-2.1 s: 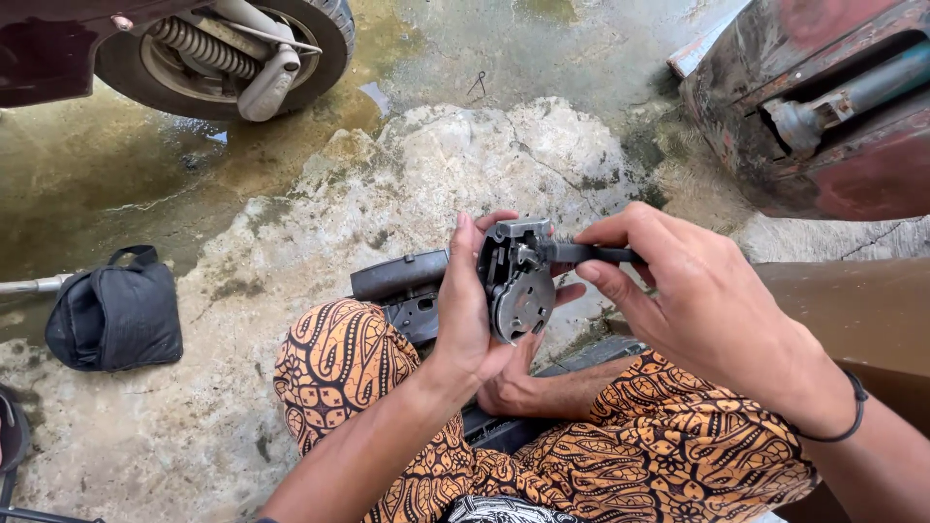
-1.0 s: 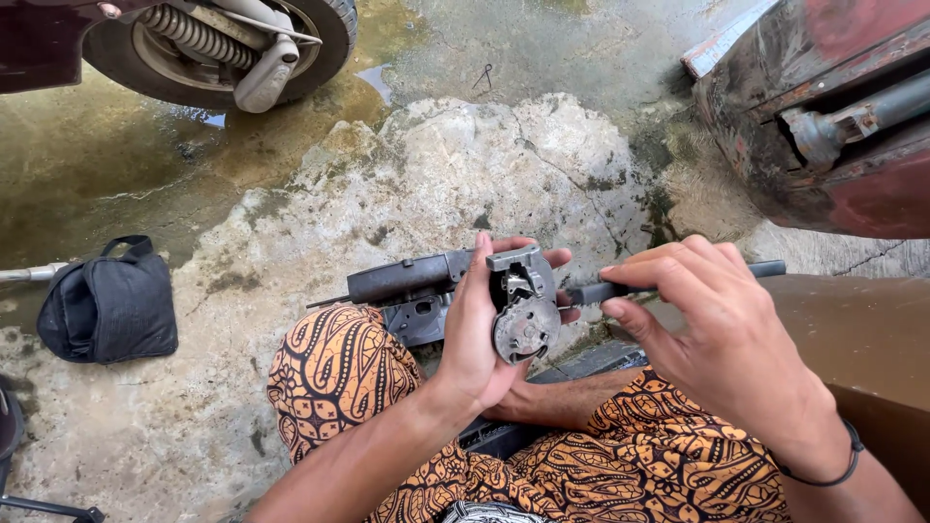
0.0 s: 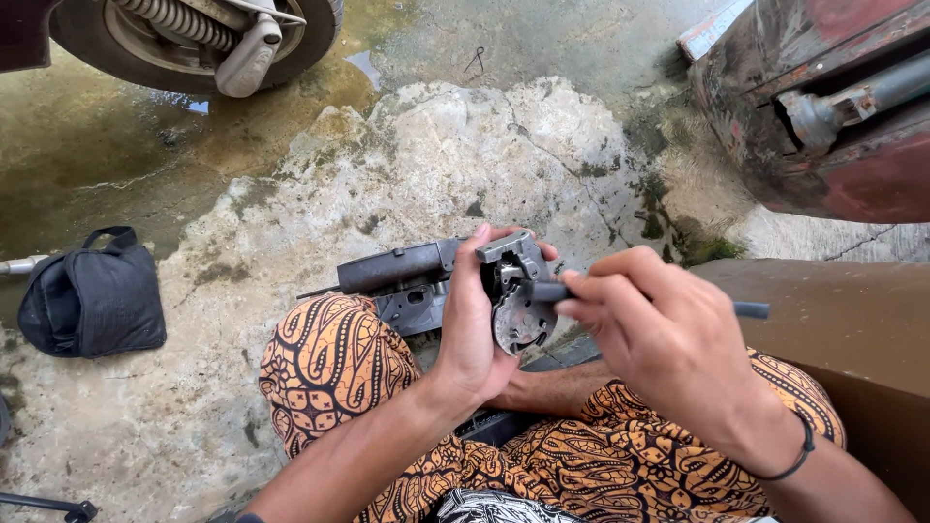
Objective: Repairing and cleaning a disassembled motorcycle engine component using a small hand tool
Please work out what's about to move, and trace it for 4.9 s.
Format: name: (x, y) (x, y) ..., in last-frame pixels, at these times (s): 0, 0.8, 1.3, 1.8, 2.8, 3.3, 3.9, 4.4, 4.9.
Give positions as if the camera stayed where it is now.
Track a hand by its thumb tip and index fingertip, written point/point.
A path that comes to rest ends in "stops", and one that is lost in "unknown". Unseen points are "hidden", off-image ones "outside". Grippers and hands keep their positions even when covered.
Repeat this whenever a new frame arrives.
metal gear selector with round plate: (517, 292) (495, 288) (491, 286) (491, 288) (494, 283) (489, 283) (503, 288) (516, 295) (503, 287)
black cleaning brush: (625, 299) (609, 323) (607, 328) (602, 342) (617, 324) (620, 320) (592, 349) (597, 354) (600, 350)
left hand: (480, 230)/(520, 235) (457, 228)/(497, 232) (449, 225)/(492, 232) (455, 228)/(494, 237) (453, 222)/(493, 228) (449, 223)/(495, 232) (468, 225)/(510, 237) (488, 232)/(525, 247) (471, 226)/(509, 240)
right hand: (569, 303)/(574, 284) (553, 325)/(562, 297) (547, 328)/(563, 307) (552, 340)/(549, 312) (552, 328)/(569, 296) (560, 316)/(574, 291) (543, 350)/(546, 328) (547, 363)/(536, 333) (546, 357)/(546, 327)

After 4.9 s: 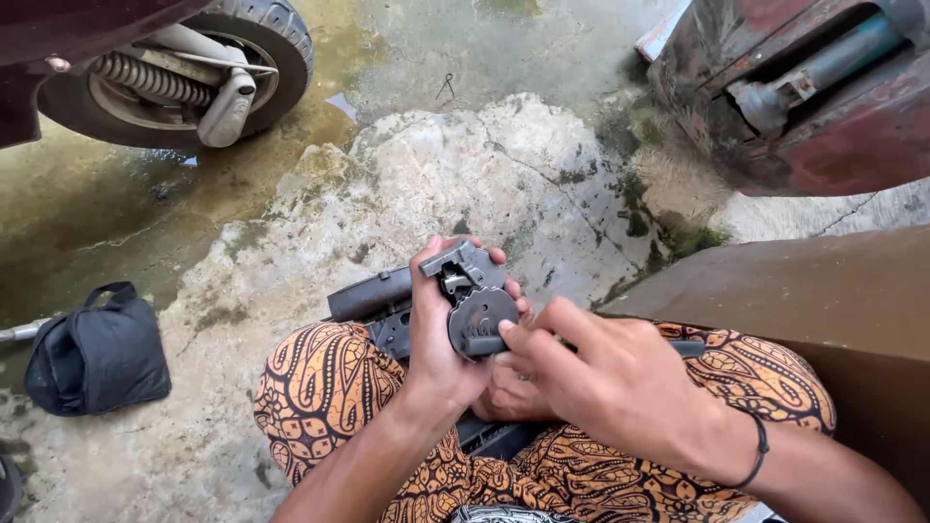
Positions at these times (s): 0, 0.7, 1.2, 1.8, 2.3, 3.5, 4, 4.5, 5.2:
black cleaning brush: (567, 346) (566, 348) (559, 363) (589, 320) (590, 319) (574, 330) (582, 323) (584, 324) (567, 346)
left hand: (436, 241)/(475, 250) (434, 242)/(473, 247) (443, 243)/(477, 254) (433, 248)/(473, 252) (436, 246)/(473, 252) (421, 243)/(454, 244) (419, 243)/(451, 244) (421, 244)/(455, 246) (429, 246)/(461, 248)
right hand: (517, 359)/(513, 329) (512, 357)/(520, 341) (508, 371)/(512, 355) (522, 325)/(538, 299) (523, 323)/(543, 300) (512, 341)/(528, 312) (521, 326)/(532, 302) (517, 330)/(530, 303) (511, 349)/(514, 334)

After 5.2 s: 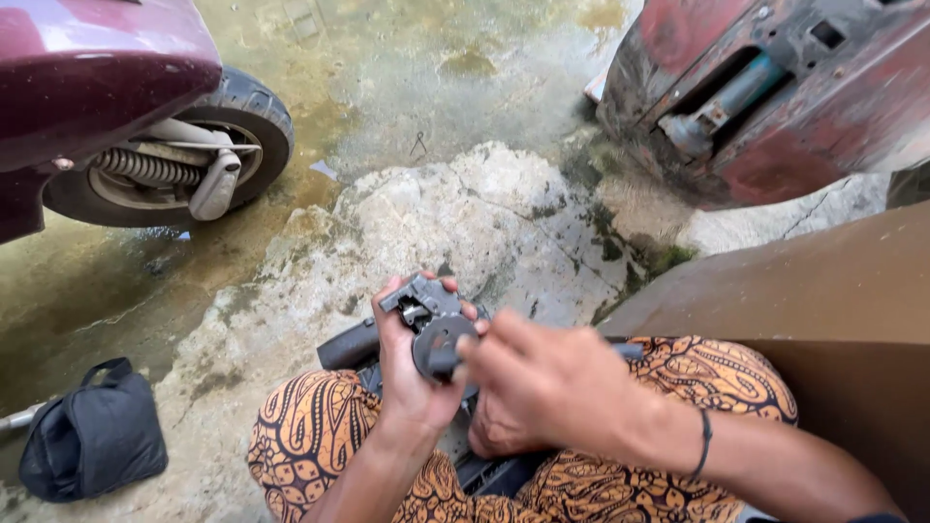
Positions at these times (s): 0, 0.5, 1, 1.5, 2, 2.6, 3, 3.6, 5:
metal gear selector with round plate: (434, 323) (437, 327) (435, 322) (435, 325) (447, 345) (452, 380) (438, 425) (451, 462) (422, 368)
black cleaning brush: (523, 357) (533, 345) (534, 343) (537, 344) (553, 382) (565, 442) (558, 471) (551, 508) (528, 345)
left hand: (397, 283)/(427, 282) (399, 285)/(431, 286) (394, 283)/(426, 282) (396, 283)/(430, 283) (404, 301)/(441, 299) (393, 348)/(423, 340) (386, 399)/(410, 388) (389, 433)/(423, 428) (366, 347)/(403, 328)
right hand: (474, 366)/(475, 351) (485, 358)/(488, 343) (480, 360)/(485, 332) (478, 360)/(485, 337) (506, 388)/(508, 376) (518, 439)/(520, 415) (515, 464)/(511, 441) (509, 509)/(510, 487) (533, 357)/(492, 336)

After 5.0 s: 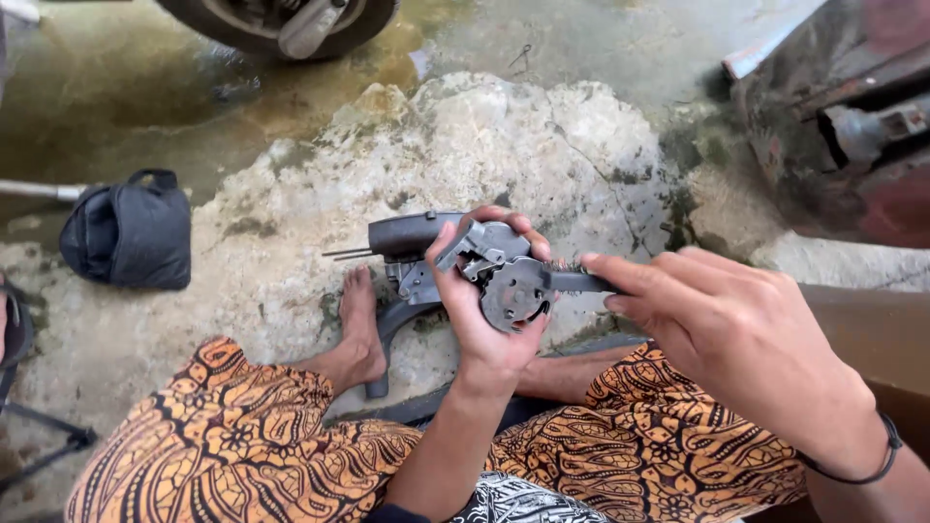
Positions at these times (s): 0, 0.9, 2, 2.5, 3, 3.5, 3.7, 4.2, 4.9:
metal gear selector with round plate: (501, 270) (546, 272) (559, 275) (556, 280) (557, 282) (563, 287) (560, 285) (548, 285) (528, 276)
black cleaning brush: (632, 285) (676, 264) (668, 276) (687, 272) (662, 299) (646, 312) (643, 312) (650, 319) (664, 304)
left hand: (449, 228)/(498, 221) (510, 223)/(553, 226) (524, 228)/(565, 233) (520, 231)/(564, 236) (526, 232)/(569, 237) (534, 237)/(575, 249) (531, 232)/(572, 244) (513, 234)/(553, 242) (487, 234)/(525, 233)
right hand: (628, 300)/(597, 261) (618, 274)/(667, 277) (611, 302)/(674, 281) (627, 284)/(691, 268) (599, 322)/(657, 304) (580, 340)/(638, 319) (577, 340)/(634, 322) (589, 345)/(644, 323) (599, 324)/(658, 305)

